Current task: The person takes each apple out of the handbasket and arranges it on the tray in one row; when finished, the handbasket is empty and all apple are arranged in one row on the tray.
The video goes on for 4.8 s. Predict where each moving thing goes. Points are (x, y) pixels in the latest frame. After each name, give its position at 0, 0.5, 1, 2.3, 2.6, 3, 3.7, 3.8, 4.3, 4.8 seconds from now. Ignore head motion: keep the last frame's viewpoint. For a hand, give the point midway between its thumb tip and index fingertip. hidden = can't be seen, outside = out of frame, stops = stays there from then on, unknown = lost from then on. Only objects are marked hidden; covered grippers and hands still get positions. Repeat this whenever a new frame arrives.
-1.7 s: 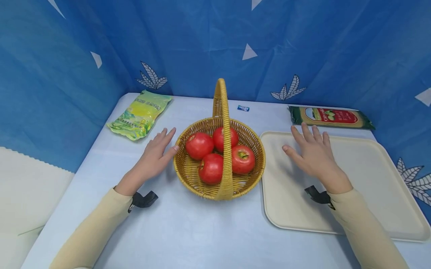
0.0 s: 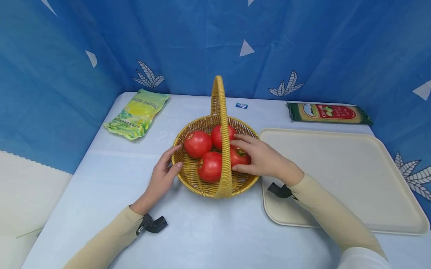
red apple: (240, 157) (238, 157) (238, 157) (238, 161) (238, 161) (242, 154) (269, 137) (275, 136) (291, 137) (292, 145)
right hand: (231, 157) (230, 159) (230, 159) (232, 163) (231, 163) (235, 156) (269, 137) (275, 135) (293, 134) (294, 142)

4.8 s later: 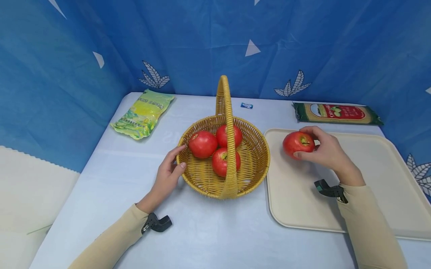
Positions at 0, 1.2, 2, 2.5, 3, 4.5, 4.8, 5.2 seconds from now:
right hand: (300, 142) (299, 143) (299, 144) (303, 141) (309, 130) (220, 164) (217, 168) (217, 167)

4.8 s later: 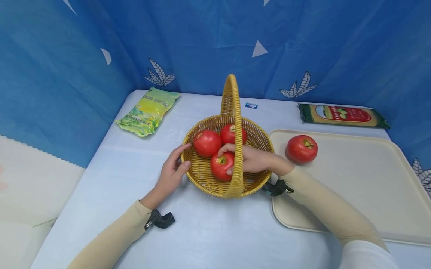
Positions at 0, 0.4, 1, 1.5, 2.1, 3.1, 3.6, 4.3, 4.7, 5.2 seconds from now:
red apple: (224, 165) (224, 166) (224, 166) (224, 166) (234, 157) (281, 143) (322, 142) (347, 146) (345, 147) (334, 152)
right hand: (221, 167) (221, 167) (222, 167) (223, 166) (233, 157) (284, 143) (329, 141) (355, 142) (352, 143) (340, 148)

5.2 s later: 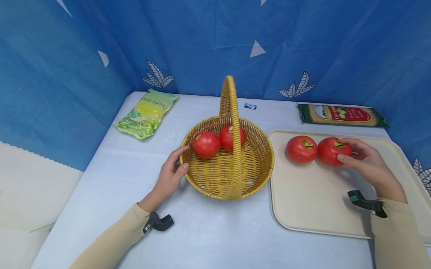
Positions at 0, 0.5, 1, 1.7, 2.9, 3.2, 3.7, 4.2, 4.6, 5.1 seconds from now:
red apple: (334, 152) (328, 152) (325, 152) stops
right hand: (340, 148) (332, 148) (329, 149) (327, 149) (330, 147) (334, 146) (351, 131) (289, 125) (242, 137) (231, 141)

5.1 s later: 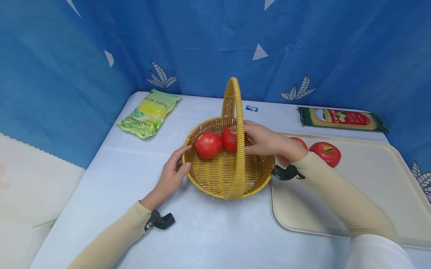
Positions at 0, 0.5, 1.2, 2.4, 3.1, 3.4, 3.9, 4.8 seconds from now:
red apple: (234, 139) (234, 142) (235, 146) (234, 146) (234, 148) (237, 147) (254, 137) (347, 132)
right hand: (233, 142) (237, 142) (235, 147) (231, 146) (229, 149) (231, 148) (250, 135) (348, 126)

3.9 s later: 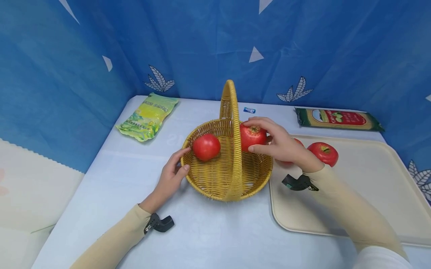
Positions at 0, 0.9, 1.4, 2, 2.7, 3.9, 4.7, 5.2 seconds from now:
red apple: (252, 137) (343, 131) (360, 148) (356, 158) (355, 162) (352, 160) stops
right hand: (247, 136) (344, 126) (366, 140) (357, 150) (354, 156) (357, 155) (369, 152) (374, 145)

